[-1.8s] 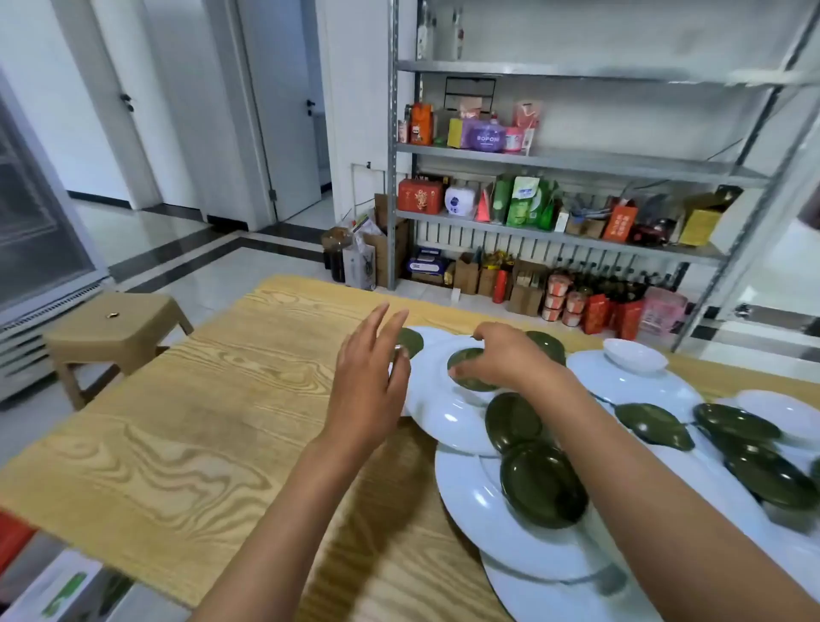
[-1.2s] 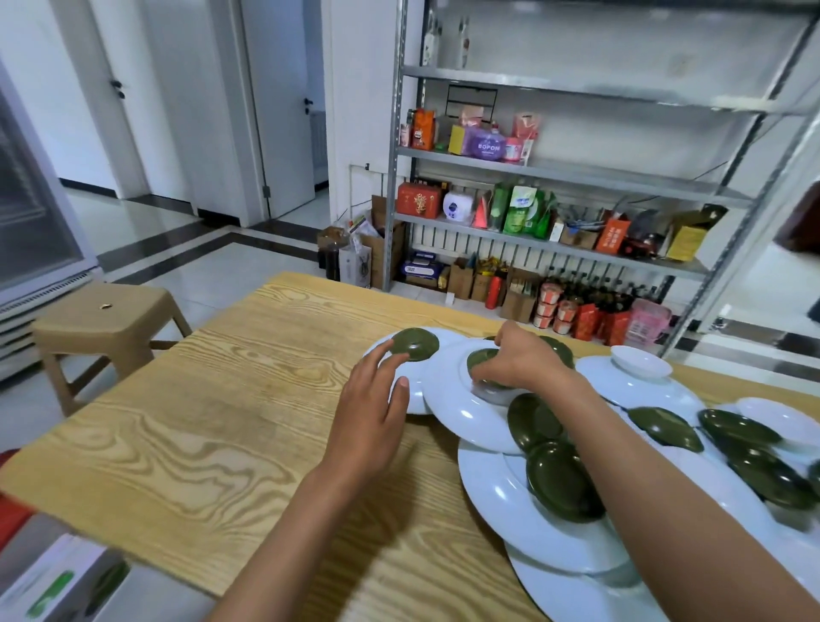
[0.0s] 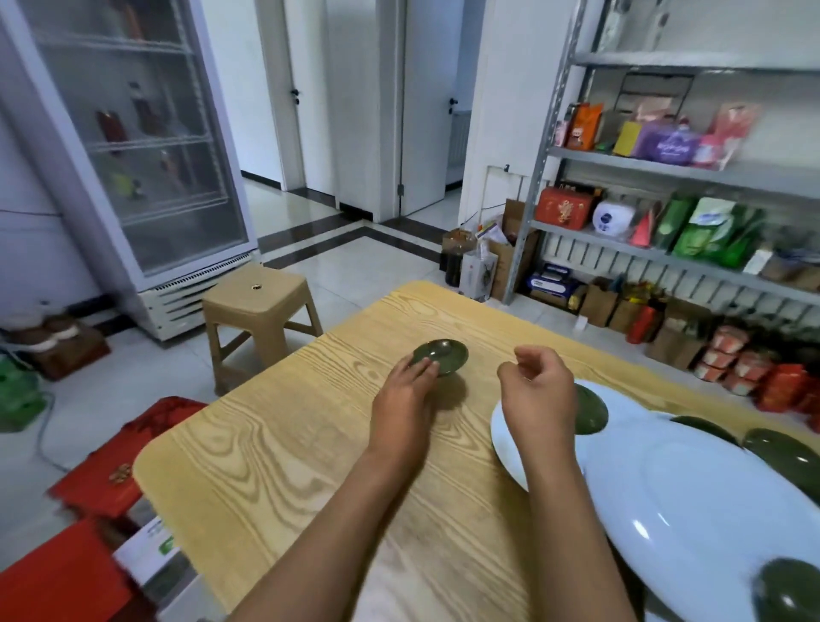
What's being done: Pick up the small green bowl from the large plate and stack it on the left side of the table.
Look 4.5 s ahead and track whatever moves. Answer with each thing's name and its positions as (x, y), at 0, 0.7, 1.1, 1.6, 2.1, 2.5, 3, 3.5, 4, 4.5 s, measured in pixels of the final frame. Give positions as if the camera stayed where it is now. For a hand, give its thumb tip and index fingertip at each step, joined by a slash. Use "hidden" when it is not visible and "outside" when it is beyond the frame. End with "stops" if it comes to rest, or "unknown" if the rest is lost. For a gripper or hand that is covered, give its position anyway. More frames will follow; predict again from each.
small green bowl: (586, 410) (586, 410) (544, 396) (525, 354) (487, 346) (437, 346) (433, 349) stops
left hand: (424, 397)/(434, 363) (432, 372)/(432, 339) (455, 382)/(458, 349) (504, 392)/(505, 356) (477, 374)/(480, 360) (425, 373)/(432, 353) (428, 376)/(433, 350) (454, 396)/(471, 360) (815, 551)/outside outside
right hand: (506, 363)/(512, 347) (537, 387)/(548, 394) (549, 404)/(553, 395) (522, 331)/(547, 327) (490, 329)/(483, 340) (490, 338)/(485, 350) (482, 361)/(482, 354) (523, 374)/(501, 329) outside outside

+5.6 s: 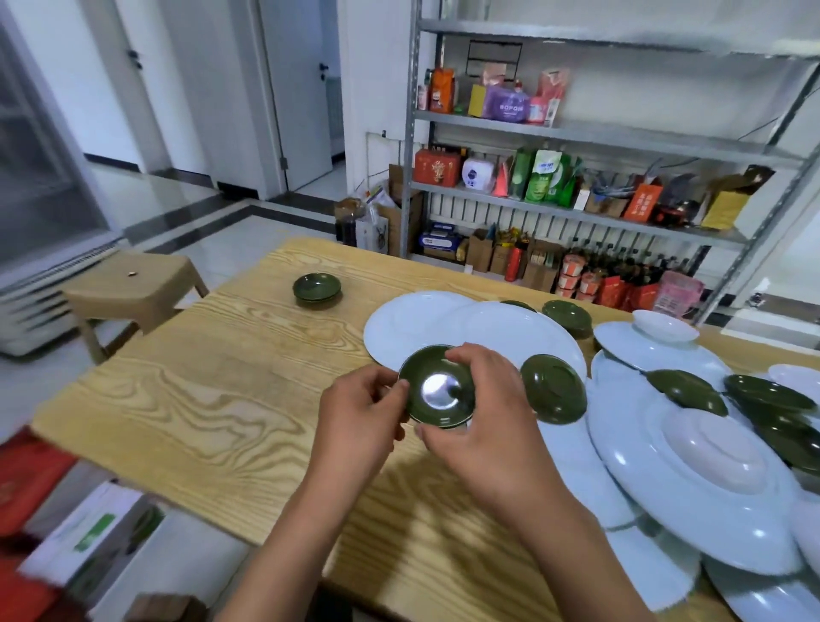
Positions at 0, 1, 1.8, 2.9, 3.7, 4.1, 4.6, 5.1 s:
small green bowl: (438, 386) (309, 284) (315, 284) (315, 284) (315, 284) (315, 284) hidden hidden
small green bowl: (553, 389) (553, 389) (553, 389) (540, 374) (437, 284) (316, 257) (313, 281) (312, 282)
left hand: (402, 381)/(409, 393) (293, 291)/(294, 297) (415, 311)/(416, 304) (478, 357)/(483, 346) (430, 316)/(434, 302) (314, 289)/(317, 274) (308, 309)/(313, 285) (337, 316)/(332, 277)
right hand: (422, 428)/(442, 356) (334, 385)/(329, 381) (481, 338)/(480, 322) (510, 382)/(555, 351) (421, 285)/(438, 280) (349, 371)/(344, 362) (341, 394)/(335, 389) (357, 380)/(350, 372)

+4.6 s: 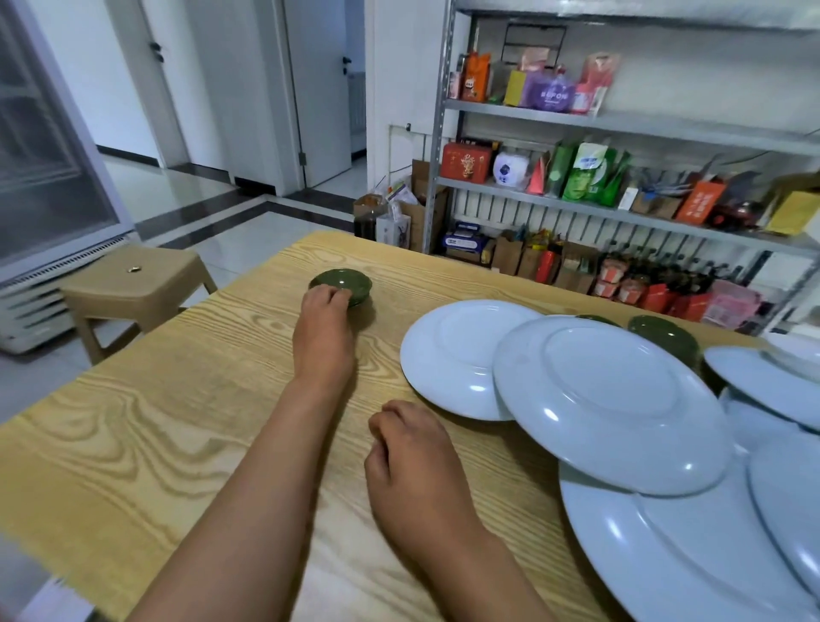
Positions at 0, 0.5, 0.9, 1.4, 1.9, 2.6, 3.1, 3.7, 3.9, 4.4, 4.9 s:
small green bowl: (597, 319) (597, 319) (597, 319) (597, 319) (595, 318) (607, 225) (495, 210) (342, 271) stops
left hand: (334, 319)/(341, 289) (372, 331)/(366, 280) (477, 275)/(499, 231) (567, 255)/(558, 205) (571, 244)/(562, 227) (579, 234)/(582, 202) (446, 222)/(463, 212) (312, 284)/(321, 279) (321, 270)/(322, 265) (518, 247)/(520, 242) (575, 263)/(579, 255)
right hand: (380, 446)/(370, 435) (407, 430)/(393, 414) (573, 308)/(560, 285) (613, 303)/(604, 311) (608, 317)/(594, 321) (634, 227)/(625, 224) (552, 234)/(540, 239) (446, 279)/(434, 287) (474, 276)/(461, 282) (670, 312)/(647, 306) (696, 358)/(663, 361)

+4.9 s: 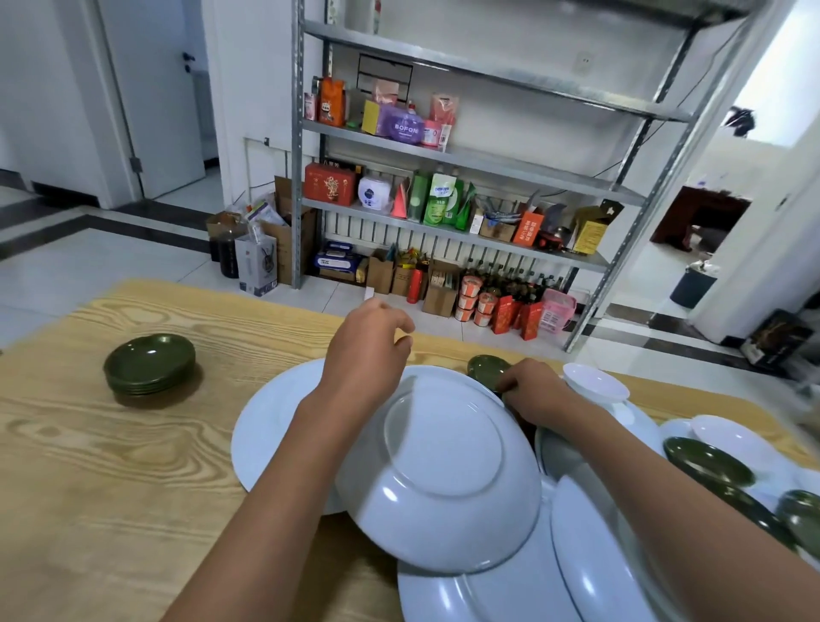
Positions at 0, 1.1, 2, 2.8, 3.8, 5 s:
small green bowl: (489, 373) (389, 310) (151, 349) (150, 359) stops
small green bowl: (649, 480) (649, 480) (649, 480) (649, 480) (632, 469) (336, 368)
left hand: (408, 330)/(412, 321) (384, 326)/(387, 291) (154, 387)/(155, 366) (294, 418)/(303, 395) (629, 524)/(622, 486) (327, 446)/(341, 424)
right hand: (518, 398)/(496, 402) (411, 322)/(401, 320) (226, 412)/(209, 391) (374, 431)/(361, 389) (639, 498)/(676, 475) (354, 356)/(333, 382)

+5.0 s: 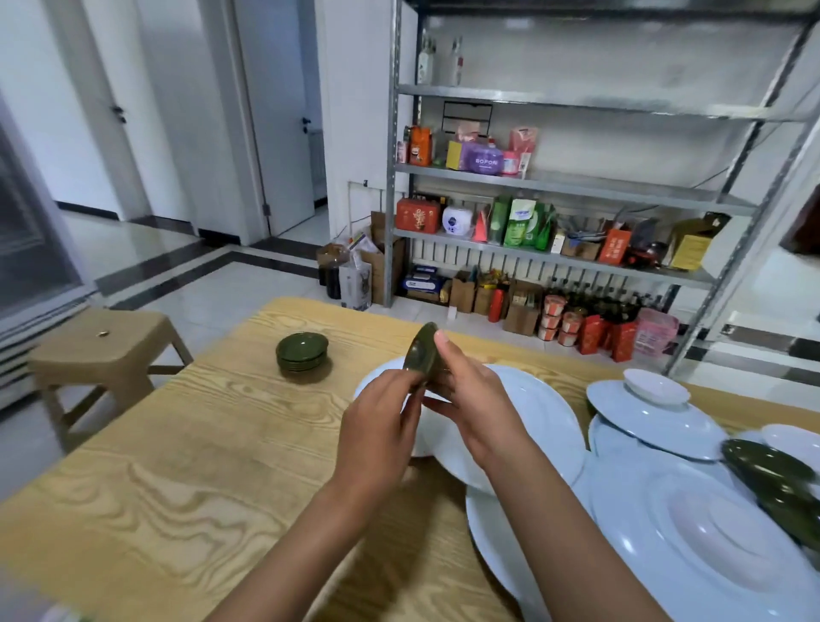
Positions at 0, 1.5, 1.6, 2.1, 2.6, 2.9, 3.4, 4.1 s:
small green bowl: (422, 355) (300, 344) stops
small green bowl: (794, 516) (794, 516) (794, 516) (794, 516) (794, 516) (791, 503) (735, 449) (438, 367)
left hand: (416, 390)/(425, 379) (397, 414)/(422, 372) (441, 411)/(468, 368) (739, 474)/(750, 435) (786, 543)/(765, 542) (779, 548)/(764, 547) (732, 464)/(731, 412) (427, 385)/(433, 373)
right hand: (433, 337)/(420, 357) (449, 411)/(446, 393) (496, 411)/(493, 388) outside/(800, 500) outside outside/(816, 542) (804, 464)/(779, 452) (464, 385)/(450, 375)

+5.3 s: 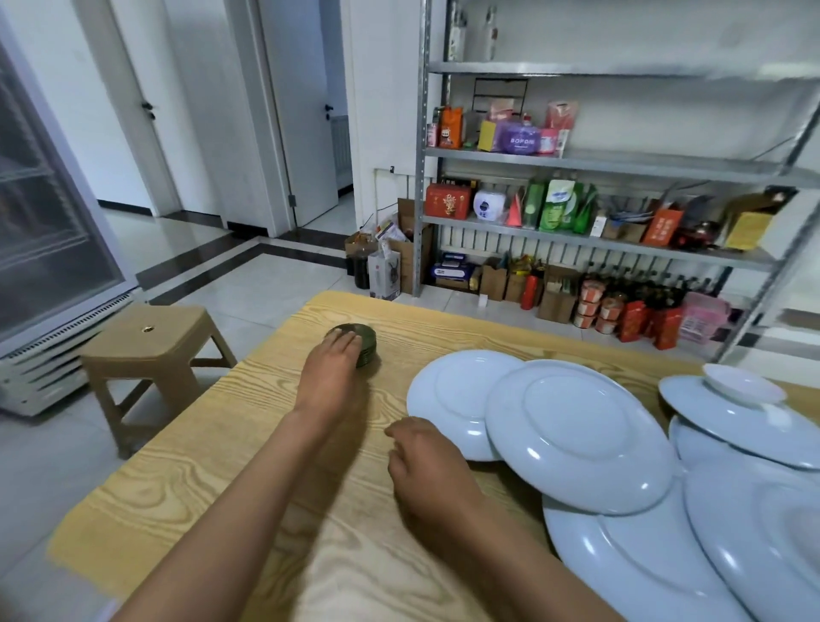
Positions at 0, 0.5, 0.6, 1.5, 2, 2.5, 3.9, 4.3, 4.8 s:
small green bowl: outside outside outside outside (785, 406) (531, 362) (349, 339) (349, 339) hidden
left hand: (344, 370)/(354, 331) (504, 393)/(526, 360) (564, 403)/(586, 374) outside (775, 433)/(769, 382) (527, 390)/(525, 374) (415, 370)/(424, 329) (668, 403)/(675, 365) outside
right hand: (400, 449)/(389, 432) (580, 413)/(569, 377) (657, 423)/(643, 390) outside outside/(794, 422) (568, 391)/(550, 367) (471, 405)/(456, 377) (754, 422)/(740, 387) outside

